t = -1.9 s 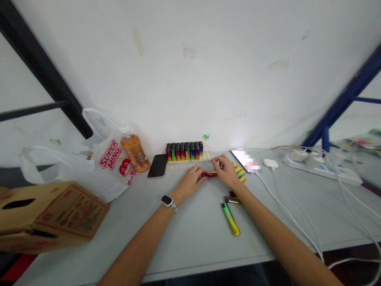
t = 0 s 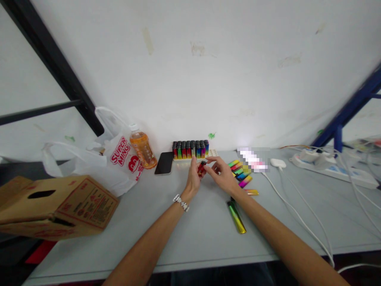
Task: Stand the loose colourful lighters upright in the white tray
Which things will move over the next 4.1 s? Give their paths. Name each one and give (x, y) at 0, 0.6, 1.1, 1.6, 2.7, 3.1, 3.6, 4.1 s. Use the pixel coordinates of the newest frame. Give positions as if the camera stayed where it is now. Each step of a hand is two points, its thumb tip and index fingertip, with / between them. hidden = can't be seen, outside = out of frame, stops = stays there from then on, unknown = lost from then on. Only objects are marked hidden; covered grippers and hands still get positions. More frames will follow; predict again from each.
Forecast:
red and gold lighter: (202, 168) (210, 151) (208, 149) hidden hidden hidden hidden hidden
green and gold lighter: (218, 170) (227, 170) (227, 170) (230, 170) (210, 164) (203, 163) (203, 165) (203, 162)
blue and gold lighter: (243, 176) hidden hidden hidden (218, 170) (215, 172) (213, 166) (221, 160)
green and gold lighter: (239, 171) hidden hidden hidden (218, 166) (213, 169) stops
green and gold lighter: (233, 163) hidden hidden hidden (217, 161) (214, 160) stops
magenta and gold lighter: (245, 181) (245, 181) (245, 181) (245, 181) (220, 178) (219, 177) (222, 181) (222, 181)
red and gold lighter: (250, 192) (250, 192) (250, 192) (250, 192) (223, 188) (218, 185) stops
gold lighter: (234, 199) (234, 199) (234, 199) (234, 199) (211, 183) (207, 182) stops
green and yellow lighter: (237, 218) (237, 218) (237, 218) (238, 216) (208, 195) (202, 186) stops
left hand: (195, 153)/(204, 170) (204, 163)/(205, 165) (208, 166)/(209, 169) (242, 216)/(237, 178) (217, 181)/(215, 170) (205, 170)/(205, 167) (202, 168)/(204, 166) (206, 169)/(207, 170)
right hand: (207, 167)/(206, 161) (212, 149)/(211, 147) (208, 147)/(206, 147) (230, 164)/(227, 157) (222, 164)/(216, 161) (220, 168)/(215, 164) (212, 170)/(211, 167) (221, 151)/(218, 163)

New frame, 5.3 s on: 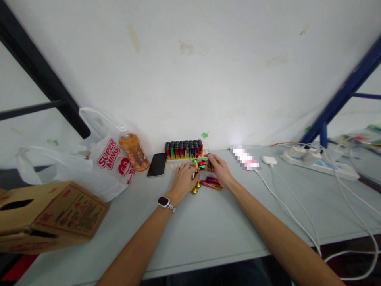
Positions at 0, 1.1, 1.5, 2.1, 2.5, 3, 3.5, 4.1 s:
green and gold lighter: (195, 163) (194, 165) (197, 159) (216, 162) (215, 162) (213, 161) (213, 150) (204, 146)
blue and gold lighter: (210, 164) (200, 151) (201, 150) (201, 150) (201, 150) (201, 150) (201, 150) hidden
left hand: (199, 174)/(200, 171) (195, 169)/(191, 171) (197, 165)/(195, 168) (199, 165)/(195, 177) (202, 169)/(198, 178) (201, 172)/(200, 173) (202, 175)/(203, 176) (202, 172)/(202, 174)
right hand: (209, 155)/(204, 158) (201, 149)/(199, 148) (202, 151)/(197, 157) (216, 151)/(216, 166) (221, 149)/(215, 167) (215, 150)/(207, 159) (211, 147)/(211, 145) (203, 142)/(202, 141)

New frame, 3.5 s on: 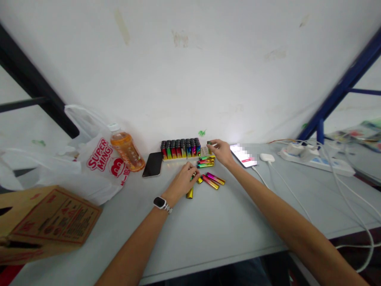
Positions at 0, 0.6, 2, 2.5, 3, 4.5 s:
green and gold lighter: (211, 149) (201, 145) stops
green and gold lighter: (205, 166) (205, 166) (203, 167) (210, 152) (216, 160) (207, 144)
right hand: (208, 145)/(208, 143) (200, 141)/(199, 139) (206, 170)/(203, 165) (204, 153)/(209, 153) (215, 153)/(216, 164) (207, 142)/(207, 137)

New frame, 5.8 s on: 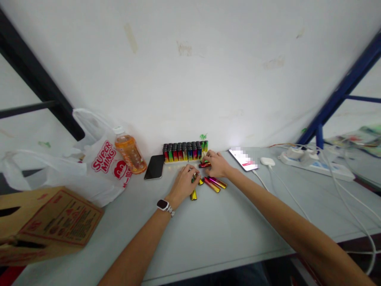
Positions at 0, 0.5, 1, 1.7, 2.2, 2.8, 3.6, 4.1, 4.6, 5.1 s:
red and gold lighter: (205, 164) (205, 166) (209, 165) (215, 163) (210, 155) (206, 148) stops
green and gold lighter: (208, 162) (208, 162) (208, 162) (208, 162) (208, 162) (208, 162) (208, 162) (209, 166) (212, 162) (215, 165)

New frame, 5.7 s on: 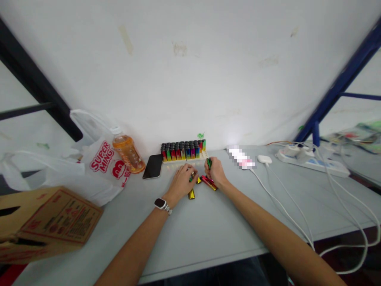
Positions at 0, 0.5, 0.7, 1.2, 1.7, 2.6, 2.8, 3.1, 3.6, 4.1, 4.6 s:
green and gold lighter: (210, 164) (207, 161) (208, 153) (204, 147) (205, 146) (205, 146) (205, 146) (205, 146) (205, 146) (205, 146) hidden
magenta and gold lighter: (211, 181) (211, 181) (211, 181) (211, 181) (211, 181) (208, 155) (206, 158) (210, 160) (212, 161) (209, 159) (205, 151)
green and yellow lighter: (191, 188) (192, 188) (193, 188) (193, 187) (194, 186) (193, 180) stops
right hand: (209, 155)/(208, 168) (204, 155)/(205, 157) (207, 150)/(207, 148) (204, 145)/(203, 143) (206, 147)/(203, 141) (203, 153)/(204, 156) (200, 154)/(203, 161) (205, 157)/(207, 166) (205, 156)/(209, 167) (203, 157)/(205, 163) (204, 149)/(204, 147)

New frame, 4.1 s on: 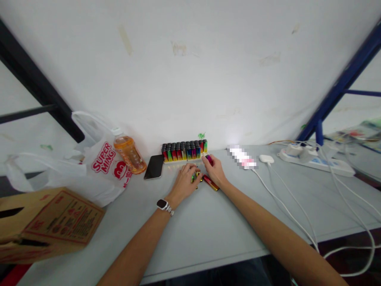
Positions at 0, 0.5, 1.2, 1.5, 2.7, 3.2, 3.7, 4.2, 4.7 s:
magenta and gold lighter: (210, 160) (206, 151) (202, 149) (201, 147) (201, 147) (201, 147) (201, 147) hidden hidden
red and gold lighter: (211, 184) (211, 184) (211, 184) (211, 184) (213, 161) (214, 162) (210, 159) (208, 149) (205, 148)
left hand: (201, 174)/(201, 173) (201, 177)/(200, 173) (200, 177)/(200, 173) (200, 177)/(200, 173) (197, 175)/(200, 172) (198, 175)/(200, 173) (198, 175)/(199, 170) (202, 175)/(199, 168) (206, 186)/(198, 168)
right hand: (203, 157)/(206, 163) (204, 149)/(205, 147) (202, 148)/(199, 144) (204, 158)/(203, 151) (207, 157)/(210, 166) (206, 157)/(210, 168) (204, 158)/(206, 158) (207, 147)/(208, 142) (205, 145)/(203, 144)

